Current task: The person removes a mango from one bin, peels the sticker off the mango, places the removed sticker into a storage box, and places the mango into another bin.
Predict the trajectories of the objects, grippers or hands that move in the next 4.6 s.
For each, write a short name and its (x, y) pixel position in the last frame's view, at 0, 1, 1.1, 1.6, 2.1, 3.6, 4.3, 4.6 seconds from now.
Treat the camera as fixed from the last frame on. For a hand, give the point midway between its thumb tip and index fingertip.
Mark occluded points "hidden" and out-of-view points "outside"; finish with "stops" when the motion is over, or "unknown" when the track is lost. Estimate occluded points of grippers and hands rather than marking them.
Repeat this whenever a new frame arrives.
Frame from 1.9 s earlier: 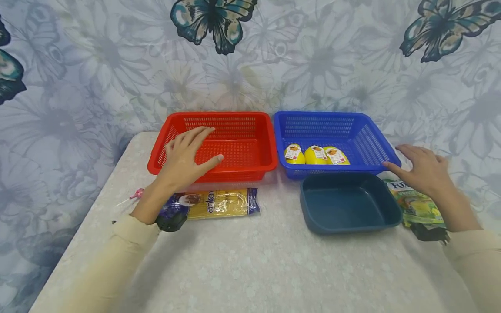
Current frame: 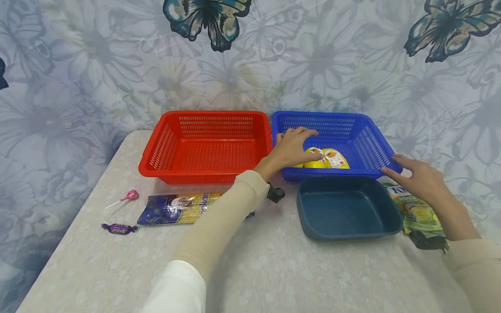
yellow mango: (337, 161) (337, 161) (337, 161) (337, 161) (340, 160) (339, 149) (326, 159) (319, 166)
white printed fruit sticker: (334, 159) (334, 159) (334, 159) (334, 159) (338, 155) (338, 143) (325, 153) (318, 159)
left hand: (314, 144) (327, 153) (329, 154) (326, 157) (329, 156) (335, 145) (324, 155) (317, 161)

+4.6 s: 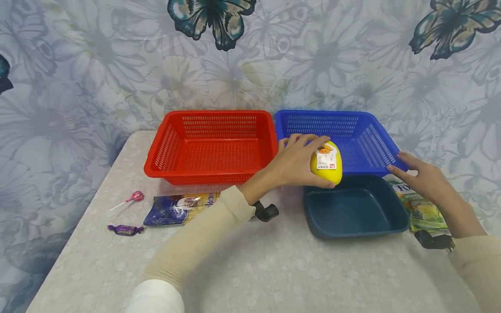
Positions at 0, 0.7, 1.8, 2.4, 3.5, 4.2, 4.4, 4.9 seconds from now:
yellow mango: (327, 164) (305, 180) (269, 211) (258, 227) (250, 239) stops
white printed fruit sticker: (326, 157) (304, 174) (266, 206) (256, 223) (249, 236) stops
left hand: (325, 160) (304, 177) (267, 209) (256, 225) (249, 239) stops

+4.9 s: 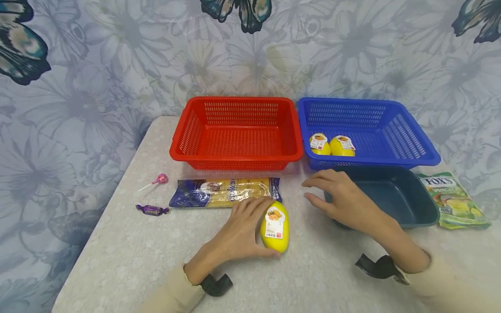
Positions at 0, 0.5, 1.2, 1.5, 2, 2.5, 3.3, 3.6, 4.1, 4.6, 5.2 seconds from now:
white printed fruit sticker: (275, 223) (274, 222) (272, 223) (271, 223) (272, 223) (273, 222) (298, 190) (327, 183) (373, 184) (399, 192) (379, 194)
right hand: (298, 194) (274, 207) (267, 211) (266, 212) (263, 213) (265, 207) (304, 186) (335, 179) (380, 180) (401, 191) (409, 193)

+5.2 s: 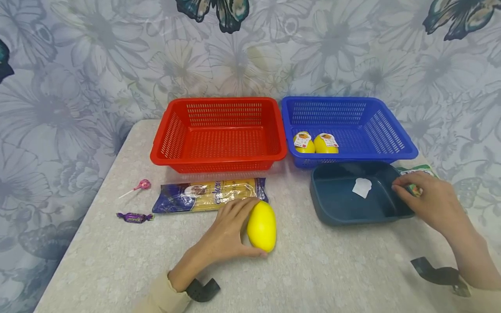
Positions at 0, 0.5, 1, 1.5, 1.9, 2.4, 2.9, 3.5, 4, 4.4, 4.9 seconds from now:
right hand: (389, 187) (372, 178) (353, 171) (335, 166) (323, 163) (311, 162) (301, 159) (287, 155) (277, 154) stops

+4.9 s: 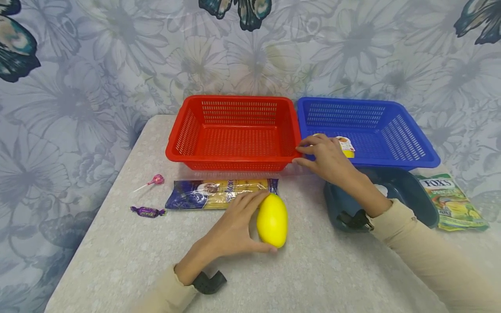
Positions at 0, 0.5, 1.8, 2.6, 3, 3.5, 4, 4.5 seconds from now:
yellow mango: (272, 221) (266, 173) (274, 107) (271, 124) (273, 133) stops
left hand: (266, 219) (260, 172) (268, 106) (266, 123) (269, 131) (266, 127) (259, 112) (247, 112)

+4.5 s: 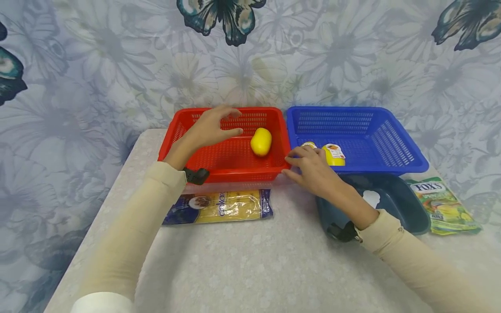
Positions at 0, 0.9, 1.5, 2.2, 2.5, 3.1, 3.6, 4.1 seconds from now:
left hand: (235, 124) (203, 144) (176, 155) (162, 168) stops
right hand: (277, 167) (277, 167) (276, 167) (277, 167) (277, 167) (291, 165) (316, 163) (344, 161)

